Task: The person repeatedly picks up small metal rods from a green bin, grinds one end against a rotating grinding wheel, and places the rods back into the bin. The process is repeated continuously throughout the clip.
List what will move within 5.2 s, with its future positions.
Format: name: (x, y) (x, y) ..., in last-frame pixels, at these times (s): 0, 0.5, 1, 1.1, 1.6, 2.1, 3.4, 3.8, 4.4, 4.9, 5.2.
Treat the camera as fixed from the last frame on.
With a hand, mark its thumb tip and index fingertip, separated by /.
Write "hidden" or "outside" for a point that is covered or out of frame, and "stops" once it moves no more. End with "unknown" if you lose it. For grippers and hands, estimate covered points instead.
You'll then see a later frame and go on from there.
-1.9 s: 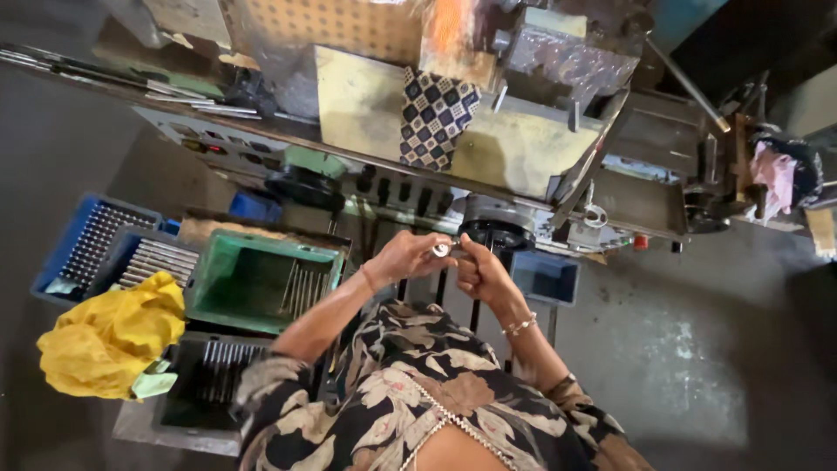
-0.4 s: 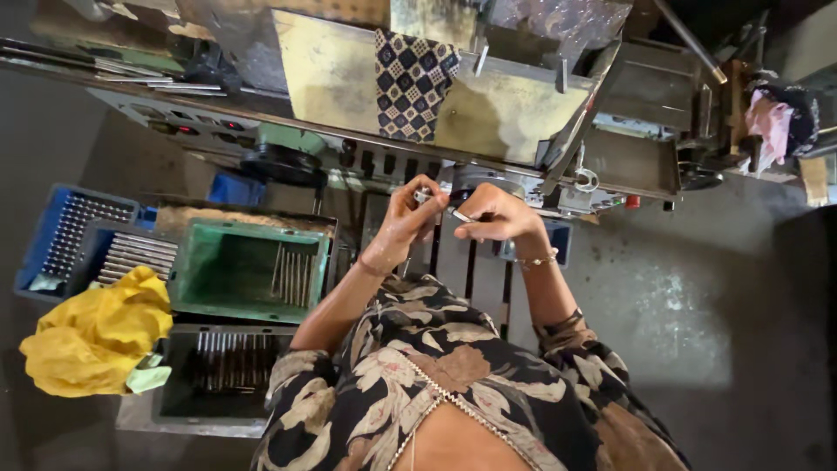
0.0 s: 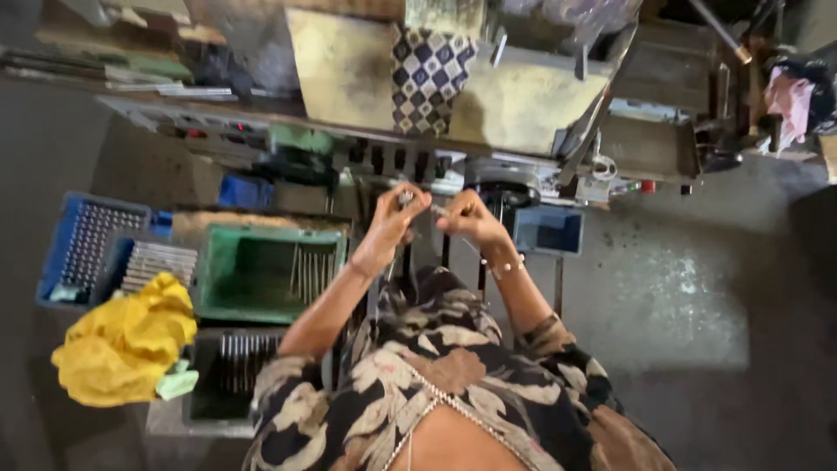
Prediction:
small steel rod: (403, 207) (421, 135) outside outside outside outside outside outside outside outside outside
metal ring clamp with screw: (405, 198) (446, 78) hidden hidden hidden hidden outside outside outside outside outside
small metal tightening key: (441, 211) (469, 106) hidden hidden hidden hidden hidden hidden hidden hidden hidden
long steel machine lever: (719, 29) (719, 29) (719, 29) (696, 13) (702, 6) (705, 8) outside outside outside outside outside
left hand: (428, 199)/(424, 204) (461, 86)/(458, 97) outside outside outside outside outside outside outside outside outside
right hand: (439, 229)/(468, 230) (466, 115)/(483, 123) outside outside outside/(758, 6) outside/(759, 14) outside/(784, 2) outside/(784, 0) outside/(773, 9) (694, 115)/(685, 132) (592, 170)/(582, 184)

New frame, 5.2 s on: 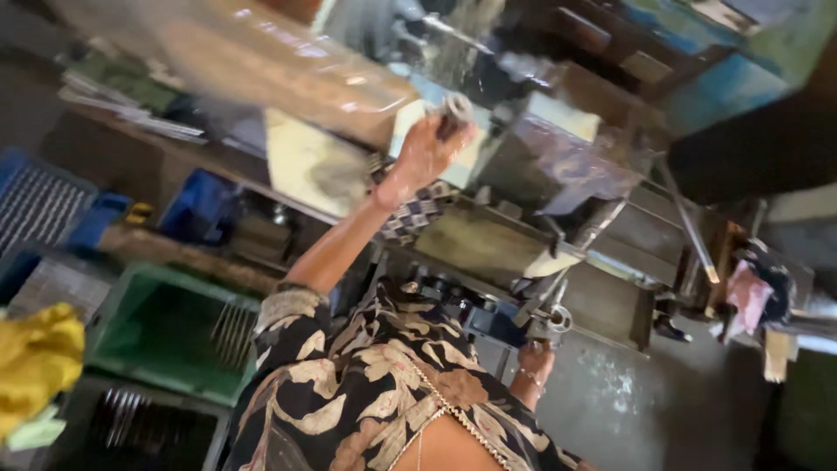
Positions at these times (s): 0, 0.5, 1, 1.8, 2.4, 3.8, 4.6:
small steel rod: (449, 120) (248, 295) (157, 372) (145, 380) (242, 376) (212, 373) (212, 373)
small steel rod: hidden hidden hidden hidden hidden (196, 432) (323, 339)
metal ring clamp with screw: (456, 106) (260, 280) (168, 355) (164, 361) (252, 325) (358, 342) (326, 333)
left hand: (463, 133)/(464, 121) (279, 276)/(260, 278) (185, 333)/(193, 346) (173, 332)/(175, 357) (273, 363)/(278, 353) (195, 412)/(199, 419) (324, 347)/(327, 321)
right hand: (536, 347)/(525, 354) (416, 296)/(410, 302) (204, 342)/(210, 349) (195, 343)/(190, 340) (285, 338)/(284, 325) (378, 356)/(379, 347) (352, 352)/(349, 340)

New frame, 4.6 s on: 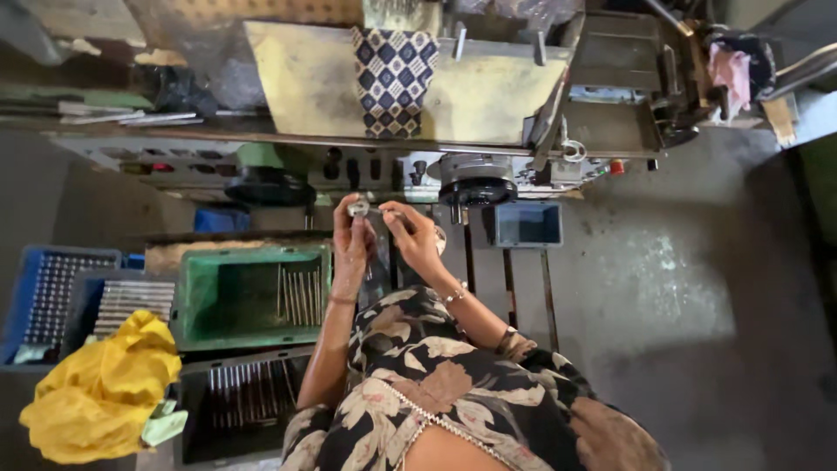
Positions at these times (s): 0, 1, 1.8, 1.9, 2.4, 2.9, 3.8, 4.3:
small steel rod: (358, 216) (364, 255) (373, 233) (376, 218) (378, 228) (350, 238) outside outside
metal ring clamp with screw: (358, 208) (367, 209) (377, 220) (379, 210) (381, 220) (347, 192) hidden hidden
small metal tightening key: hidden (404, 219) (419, 229) (419, 231) (423, 230) (413, 202) hidden hidden
long steel machine lever: (667, 16) (667, 16) (667, 16) (667, 16) (667, 16) (667, 16) outside outside
left hand: (361, 221)/(356, 201) (386, 209)/(382, 216) (404, 218)/(394, 214) (404, 217)/(396, 215) (407, 218)/(396, 222) (360, 191)/(359, 197) outside outside
right hand: (389, 214)/(382, 206) (397, 227)/(410, 221) (415, 233)/(414, 234) (418, 251)/(420, 256) (424, 243)/(434, 241) (401, 206)/(419, 206) outside outside/(685, 2)

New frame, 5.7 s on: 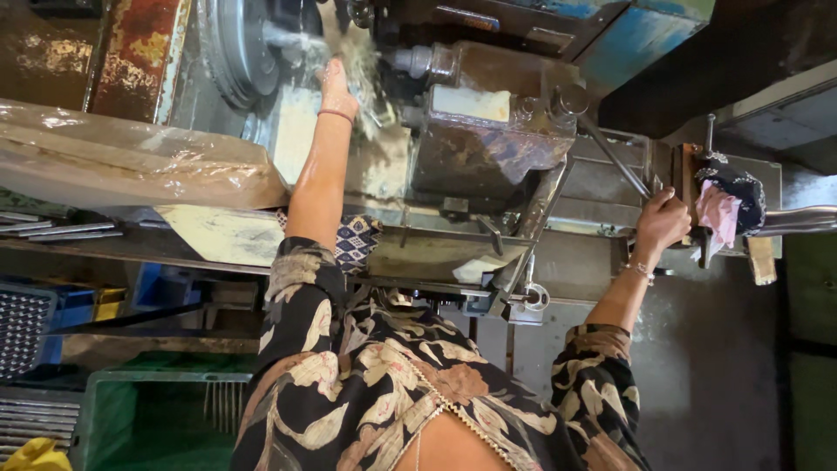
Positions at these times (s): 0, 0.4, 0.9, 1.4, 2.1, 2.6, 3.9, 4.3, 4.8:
small steel rod: hidden hidden (341, 47) (353, 53) (353, 58) (340, 52) (194, 395) outside outside
small steel rod: (360, 110) (359, 109) (362, 84) (375, 50) (365, 54) (353, 45) hidden hidden hidden
metal ring clamp with screw: hidden hidden (306, 38) (317, 28) (313, 47) (302, 49) (229, 347) (160, 462) outside
long steel machine lever: (617, 161) (616, 159) (613, 156) (617, 159) (621, 156) (624, 158) (634, 195) stops
left hand: (336, 42)/(337, 41) (340, 50)/(342, 48) (343, 51)/(332, 41) (362, 36)/(342, 29) (352, 38)/(334, 36) (338, 33)/(316, 30) (243, 345)/(211, 348) (173, 439)/(184, 457) outside
right hand: (671, 184)/(663, 199) (671, 184)/(663, 199) (665, 189)/(657, 208) (675, 181)/(669, 197) (680, 179)/(670, 198) (674, 184)/(666, 203) (437, 316)/(431, 315) (196, 436)/(203, 446) outside

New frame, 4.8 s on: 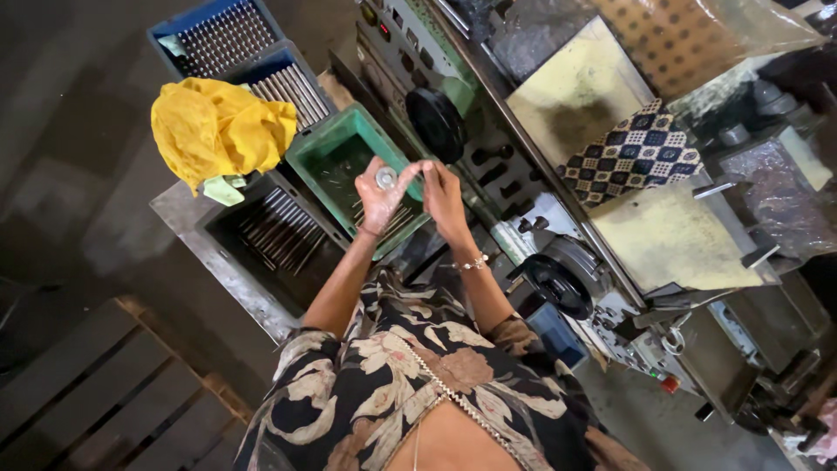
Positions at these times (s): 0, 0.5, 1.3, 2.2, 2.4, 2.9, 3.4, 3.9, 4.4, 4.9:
small steel rod: (385, 181) (401, 195) (383, 190) (381, 218) stops
small steel rod: hidden hidden hidden hidden hidden (323, 265) (451, 212) (520, 243) (482, 259) (521, 262)
metal ring clamp with screw: (386, 178) (415, 146) hidden (540, 274) (540, 277) (528, 281) (522, 245) (529, 242) (515, 234) (526, 261)
small metal tightening key: hidden hidden hidden hidden hidden hidden hidden hidden (532, 265) (547, 280)
left hand: (413, 164)/(388, 180) (416, 172)/(411, 192) (391, 213)/(394, 209) (328, 259)/(309, 245) (319, 271)/(298, 266) (334, 247)/(331, 255) (454, 215)/(451, 215) (534, 259)/(536, 234) (535, 254)/(527, 247) (549, 277)/(541, 267)
right hand: (429, 163)/(413, 167) (440, 159)/(441, 152) (561, 301)/(562, 299) (553, 297)/(554, 292) (554, 297)/(555, 292) (542, 300)/(543, 294) (536, 269)/(538, 261) (551, 272)/(547, 265) (538, 269)/(528, 279) (534, 289)/(548, 288)

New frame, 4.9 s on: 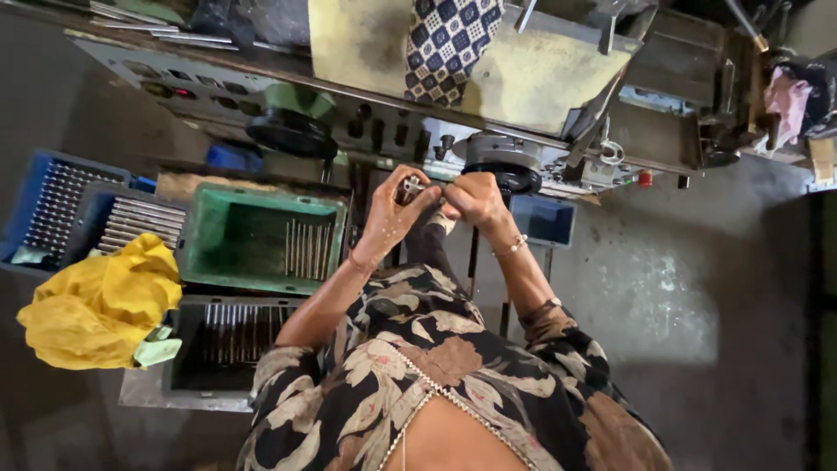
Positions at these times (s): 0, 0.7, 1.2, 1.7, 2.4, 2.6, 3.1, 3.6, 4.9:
small steel rod: (405, 191) (409, 181) (411, 201) (393, 212) (452, 6) outside outside outside outside
metal ring clamp with screw: (411, 186) (411, 175) (415, 196) (413, 172) outside hidden hidden hidden hidden
small metal tightening key: (442, 187) (449, 200) (450, 220) (434, 187) hidden hidden hidden hidden hidden
long steel machine lever: (745, 22) (745, 22) (745, 22) (745, 22) (745, 22) outside outside outside outside
left hand: (438, 185)/(426, 180) (435, 182)/(425, 183) (438, 195)/(429, 195) (424, 172)/(420, 183) (468, 7)/(461, 6) outside outside outside outside
right hand: (435, 204)/(450, 192) (447, 223)/(452, 229) (444, 237)/(451, 244) (429, 195)/(447, 204) (665, 8)/(663, 10) outside outside outside outside

